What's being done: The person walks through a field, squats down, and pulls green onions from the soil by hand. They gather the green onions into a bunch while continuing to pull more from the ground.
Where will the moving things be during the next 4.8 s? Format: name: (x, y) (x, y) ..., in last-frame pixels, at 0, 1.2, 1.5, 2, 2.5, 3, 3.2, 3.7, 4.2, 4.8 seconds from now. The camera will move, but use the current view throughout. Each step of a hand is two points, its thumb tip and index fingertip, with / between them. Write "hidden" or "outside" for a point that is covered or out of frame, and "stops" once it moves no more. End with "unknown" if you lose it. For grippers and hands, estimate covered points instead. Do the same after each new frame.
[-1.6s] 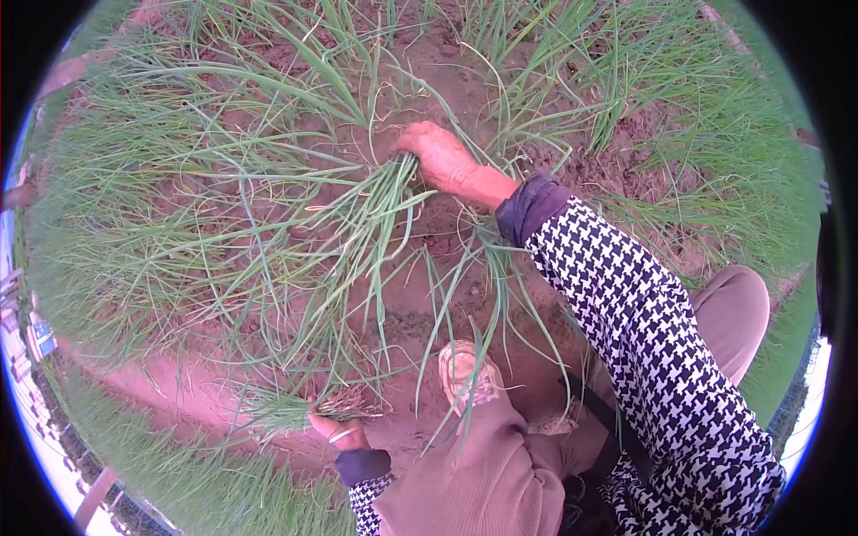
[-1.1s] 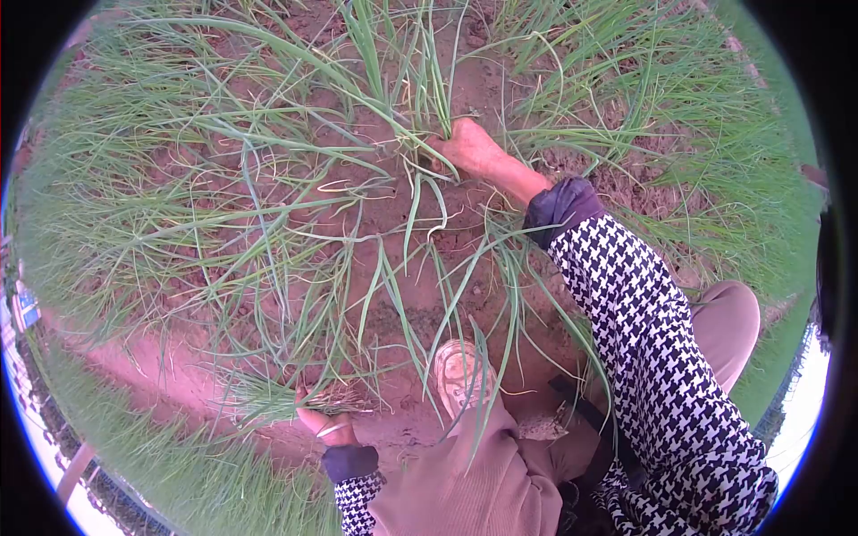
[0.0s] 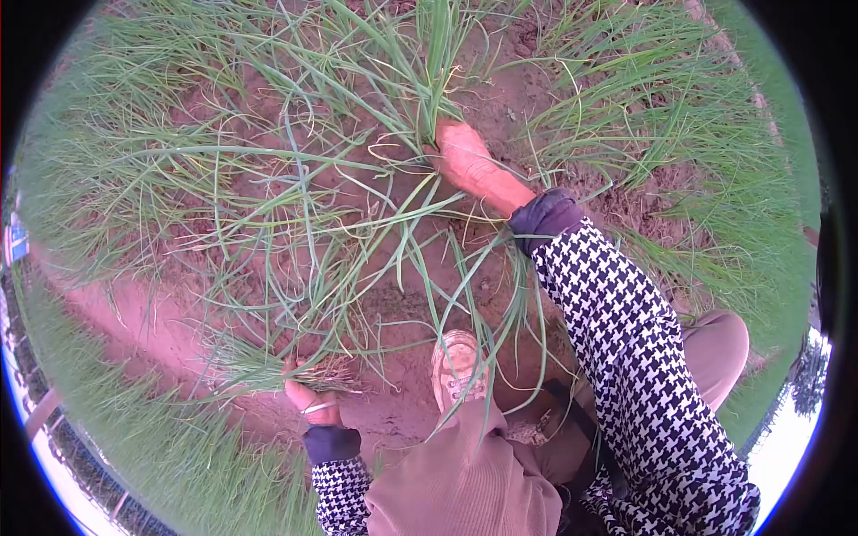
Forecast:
large bunch of green onions: (282, 373) (248, 374) (245, 382) (244, 380) (248, 386) (249, 389) (247, 388) (246, 388) (242, 392) (243, 395)
handful of green onions: (434, 88) (356, 165) (307, 162) (279, 178) (307, 167) (293, 197) (272, 252) (265, 265) (256, 271) (256, 284)
left hand: (289, 360)/(295, 360) (253, 364)/(257, 364) (251, 372)/(255, 372) (249, 371)/(254, 370) (250, 376)/(257, 376) (253, 379)/(256, 377) (251, 378)/(254, 376) (249, 379)/(254, 377) (248, 381)/(251, 380) (247, 386)/(251, 384)
right hand: (425, 147)/(427, 136) (341, 206)/(340, 206) (318, 208)/(308, 201) (296, 220)/(284, 212) (298, 208)/(310, 201) (296, 241)/(302, 228) (301, 260)/(303, 245) (295, 279)/(296, 264) (283, 290)/(288, 276) (285, 315)/(290, 306)

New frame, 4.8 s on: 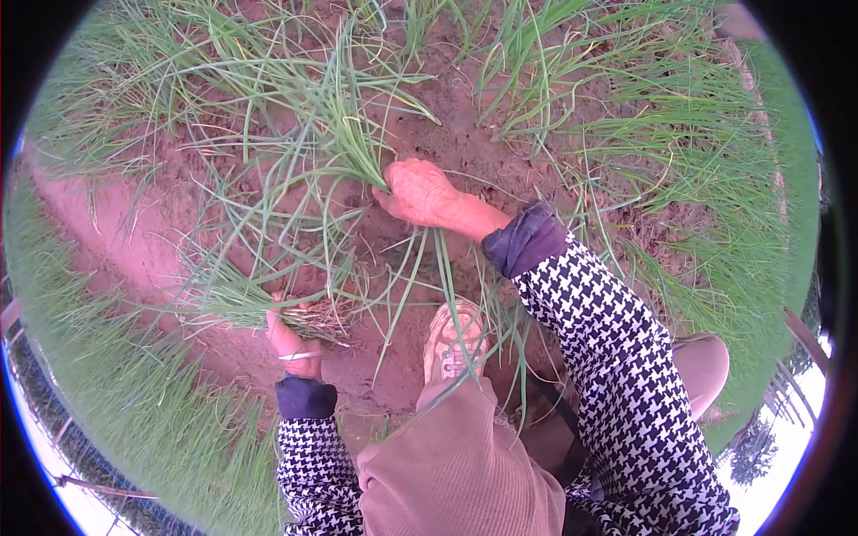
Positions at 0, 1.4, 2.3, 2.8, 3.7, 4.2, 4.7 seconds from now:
large bunch of green onions: (264, 312) (266, 307) (266, 316) (268, 321) (238, 460) (222, 353) (229, 314)
handful of green onions: (357, 153) (328, 215) (321, 244) (333, 239) hidden hidden hidden
left hand: (274, 299)/(280, 298) (276, 294)/(284, 294) (278, 300)/(285, 302) (281, 304)/(286, 309) (257, 461)/(245, 435) (228, 342)/(232, 334) (234, 303)/(237, 297)
right hand: (388, 201)/(391, 195) (359, 250)/(364, 234) (360, 259)/(358, 242) (371, 267)/(377, 258) (333, 463)/(320, 431) (383, 193)/(371, 184) (370, 174)/(358, 168)

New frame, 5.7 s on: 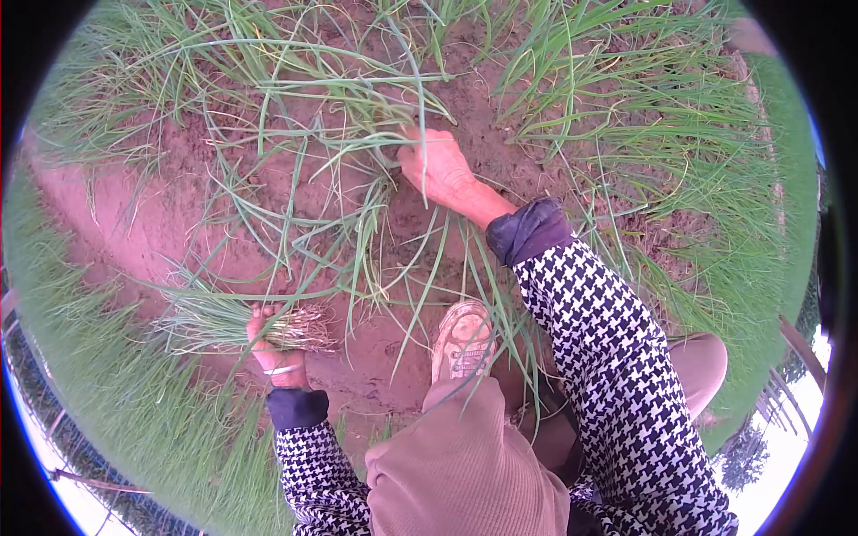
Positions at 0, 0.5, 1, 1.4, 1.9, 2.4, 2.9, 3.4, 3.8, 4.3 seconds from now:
large bunch of green onions: (247, 324) (240, 322) (121, 299) (165, 323) (229, 351) (112, 254) (162, 310) (158, 351) (180, 419) hidden
small handful of green onions: (378, 131) (349, 118) (237, 33) (241, 112) (367, 105) (163, 65) (236, 35) (200, 42) hidden hidden
left hand: (255, 312)/(260, 309) (250, 309)/(254, 305) (130, 284)/(138, 282) (174, 313)/(182, 309) (235, 339)/(243, 337) (120, 240)/(128, 241) (167, 300)/(178, 293) (168, 341)/(180, 339) (198, 407)/(205, 402) unknown
right hand: (408, 152)/(408, 145) (366, 147)/(369, 141) (240, 63)/(258, 53) (273, 99)/(271, 90) (332, 143)/(345, 138) (195, 65)/(201, 58) (245, 62)/(259, 43) (230, 61)/(226, 50) unknown

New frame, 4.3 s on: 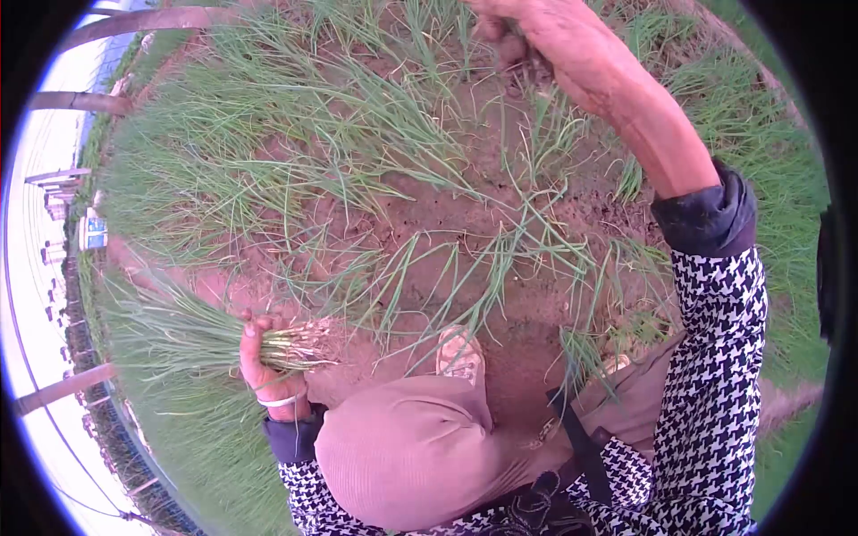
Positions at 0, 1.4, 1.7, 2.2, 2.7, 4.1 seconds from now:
large bunch of green onions: (235, 344) (206, 237) (239, 212) (243, 209) (261, 206) hidden
left hand: (249, 341)/(252, 323) (207, 229)/(211, 230) (243, 209)/(245, 212) (249, 204)/(253, 208) (266, 199)/(273, 203) (308, 175)/(314, 181)
right hand: outside/(495, 30) (318, 105)/(329, 108) (293, 78)/(304, 78) (346, 83)/(352, 84) (453, 83)/(462, 81) (549, 50)/(559, 58)

